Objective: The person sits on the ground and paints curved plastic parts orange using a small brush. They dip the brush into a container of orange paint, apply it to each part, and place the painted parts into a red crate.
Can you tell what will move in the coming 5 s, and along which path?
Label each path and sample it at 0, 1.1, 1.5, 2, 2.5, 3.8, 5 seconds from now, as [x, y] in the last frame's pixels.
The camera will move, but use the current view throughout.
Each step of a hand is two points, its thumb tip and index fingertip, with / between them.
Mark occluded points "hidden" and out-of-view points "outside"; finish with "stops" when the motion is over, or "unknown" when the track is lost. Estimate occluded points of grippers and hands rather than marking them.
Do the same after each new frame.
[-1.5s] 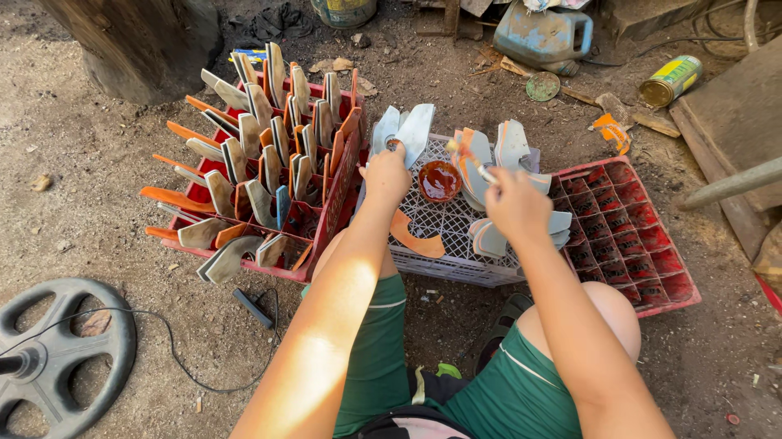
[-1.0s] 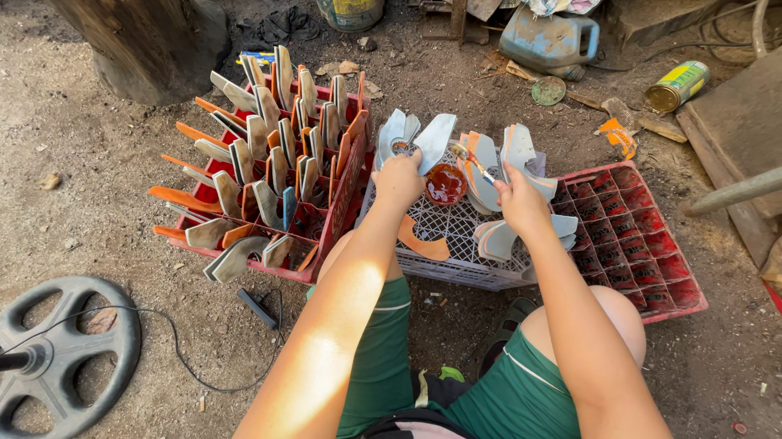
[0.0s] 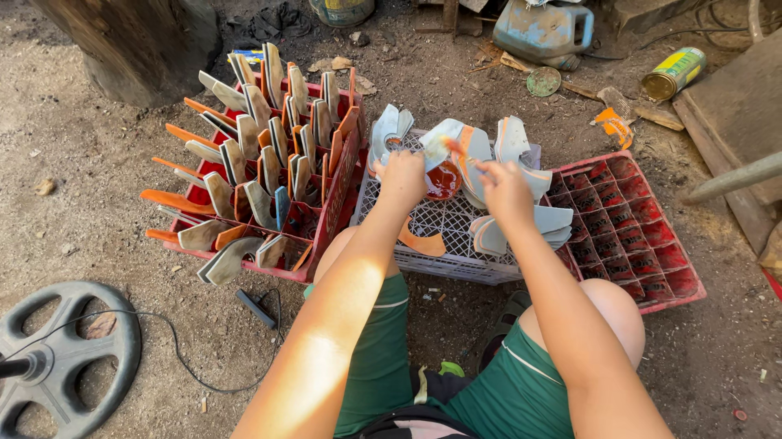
small blue and white brush: [469, 159] [464, 166] [474, 166] [493, 163] [477, 140] [480, 135] [473, 145]
pale grey curved plastic part: [436, 146] [450, 155] [446, 153] [443, 151] [427, 146] [435, 148] [436, 147]
left hand: [415, 182]/[420, 165] [423, 182]/[428, 169] [418, 182]/[424, 167] [421, 186]/[425, 169] [418, 140]/[437, 145] [419, 142]/[444, 153] [420, 140]/[443, 150]
right hand: [480, 182]/[477, 170] [479, 183]/[474, 171] [484, 186]/[478, 173] [500, 182]/[501, 170] [486, 169]/[483, 154] [493, 160]/[491, 145] [489, 168]/[479, 153]

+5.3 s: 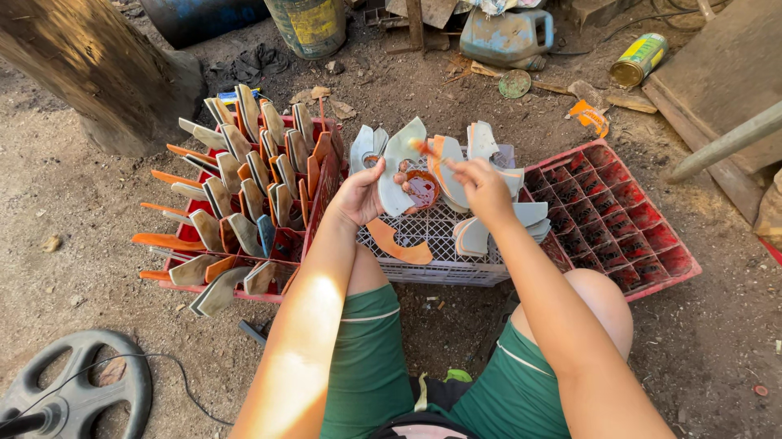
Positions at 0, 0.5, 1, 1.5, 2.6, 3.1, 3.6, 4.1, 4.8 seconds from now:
small blue and white brush: [440, 157] [467, 147] [455, 153] [482, 147] [483, 143] [436, 186] [451, 186] [446, 179] [450, 175]
pale grey curved plastic part: [395, 163] [392, 145] [391, 149] [421, 150] [449, 194] [416, 172] [400, 178] [400, 179] [418, 184]
left hand: [378, 159]/[403, 166] [386, 154]/[404, 152] [391, 152]/[404, 142] [421, 163]/[431, 155] [416, 221]/[425, 193] [396, 210]/[392, 188] [377, 206]/[379, 197] [372, 203]/[378, 197] [383, 200]/[392, 190]
right hand: [461, 180]/[450, 167] [473, 172]/[462, 167] [457, 163]/[443, 191] [455, 167]/[456, 176] [471, 169]/[472, 170] [451, 195]/[452, 197] [454, 193]/[474, 180] [450, 186]/[465, 183] [448, 191]/[459, 191]

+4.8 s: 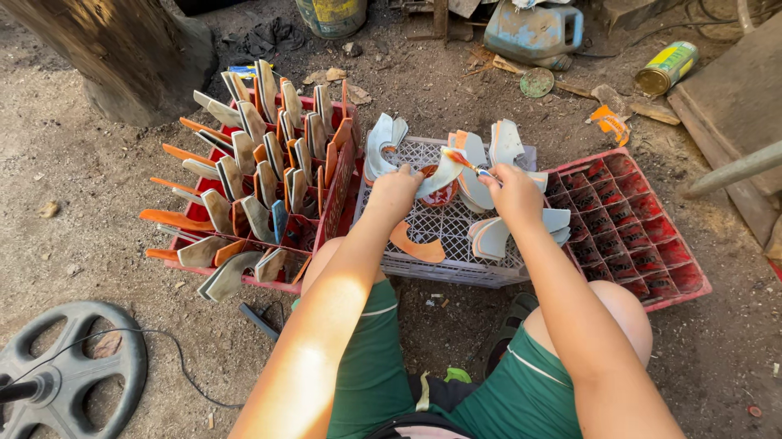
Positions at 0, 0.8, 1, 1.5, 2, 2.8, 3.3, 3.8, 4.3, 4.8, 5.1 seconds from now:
small blue and white brush: [477, 169] [477, 173] [463, 192] [500, 168] [459, 188] [478, 173] [483, 168] [488, 163] [463, 156] stops
pale grey curved plastic part: [441, 176] [445, 182] [441, 171] [443, 174] [411, 160] [411, 153] [399, 152] [402, 151] [423, 148] stops
left hand: [404, 190]/[414, 180] [403, 193]/[423, 181] [405, 196]/[417, 180] [404, 193]/[417, 178] [420, 179]/[407, 159] [401, 146]/[421, 157] [390, 143]/[405, 154] [391, 146]/[409, 157] [408, 149]/[432, 157] [414, 152]/[435, 160] [414, 153]/[436, 160]
right hand: [474, 186]/[485, 187] [489, 186]/[495, 185] [477, 195]/[484, 189] [500, 182]/[506, 181] [465, 193]/[473, 194] [483, 181]/[492, 184] [478, 192]/[485, 192] [496, 172]/[504, 173] [467, 171]/[472, 169] stops

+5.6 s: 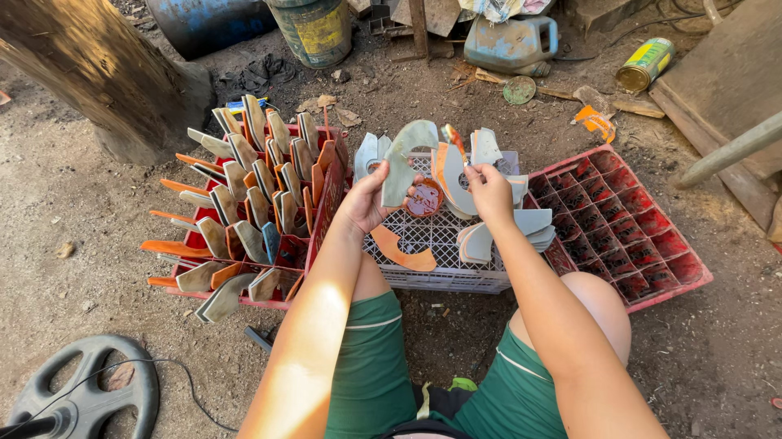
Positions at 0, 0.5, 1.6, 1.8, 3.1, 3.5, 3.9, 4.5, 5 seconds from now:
small blue and white brush: [462, 150] [449, 158] [442, 165] [463, 154] [437, 154] [447, 156] [434, 200] [429, 204] [427, 207]
pale grey curved plastic part: [401, 154] [401, 158] [407, 160] [402, 156] [403, 154] [397, 156] [384, 153] stops
right hand: [462, 172]/[463, 176] [459, 173]/[455, 178] [453, 178]/[456, 170] [468, 169]/[471, 169] [449, 170]/[453, 165] [456, 171]/[460, 167] [446, 207]/[451, 206] [442, 216]/[449, 217] [427, 213]/[448, 198]

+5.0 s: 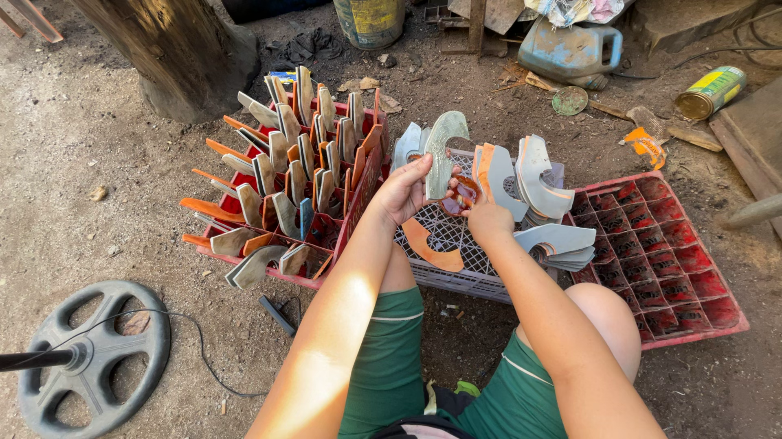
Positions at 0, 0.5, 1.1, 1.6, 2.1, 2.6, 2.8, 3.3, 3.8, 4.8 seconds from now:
small blue and white brush: [466, 202] [465, 208] [477, 224] stops
pale grey curved plastic part: [436, 146] [424, 139] [416, 135] [368, 180] [357, 215] [333, 218] [335, 219] [325, 237] [318, 241] [315, 241]
left hand: [427, 153]/[447, 155] [416, 151]/[437, 145] [414, 158]/[433, 133] [370, 188]/[371, 168] [351, 217]/[357, 204] [325, 216]/[340, 203] [351, 221]/[370, 211] [388, 249]/[383, 240] stops
right hand: [464, 209]/[487, 197] [461, 216]/[482, 190] [472, 177]/[476, 170] [401, 179]/[409, 163] [383, 197]/[386, 184] [337, 191]/[340, 181] [341, 185]/[346, 177] [323, 215]/[329, 196] [315, 211]/[325, 198] [311, 224]/[322, 207]

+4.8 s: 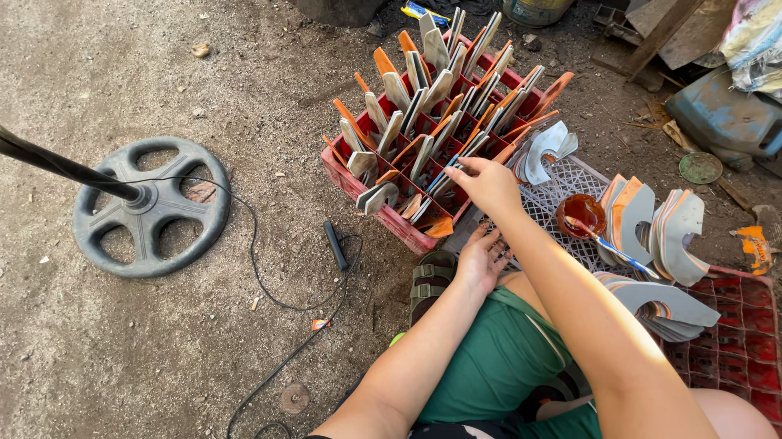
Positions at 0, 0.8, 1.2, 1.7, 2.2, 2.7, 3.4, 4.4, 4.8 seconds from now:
small blue and white brush: [611, 248] [611, 248] [611, 248] [611, 248] [616, 236] [613, 234] [672, 229] [673, 232] [689, 219]
pale grey curved plastic part: [437, 191] [439, 192] [449, 175] stops
orange curved plastic part: [525, 254] [525, 254] [525, 254] [533, 245] [523, 251] [505, 238] [616, 152] [561, 176] [568, 165]
left hand: [493, 233]/[491, 222] [495, 235]/[492, 221] [498, 230]/[491, 217] [537, 224]/[542, 211] [532, 248]/[515, 202] [513, 233]/[489, 210] [611, 165]/[617, 137] [567, 176]/[571, 168] [571, 156]/[565, 148]
right hand: [450, 174]/[462, 162] [453, 174]/[458, 168] [485, 161]/[496, 146] [657, 236]/[667, 226] [615, 254]/[626, 244] [620, 249]/[619, 237] [661, 253]/[667, 241] [664, 252]/[663, 242] [667, 238]/[674, 227]

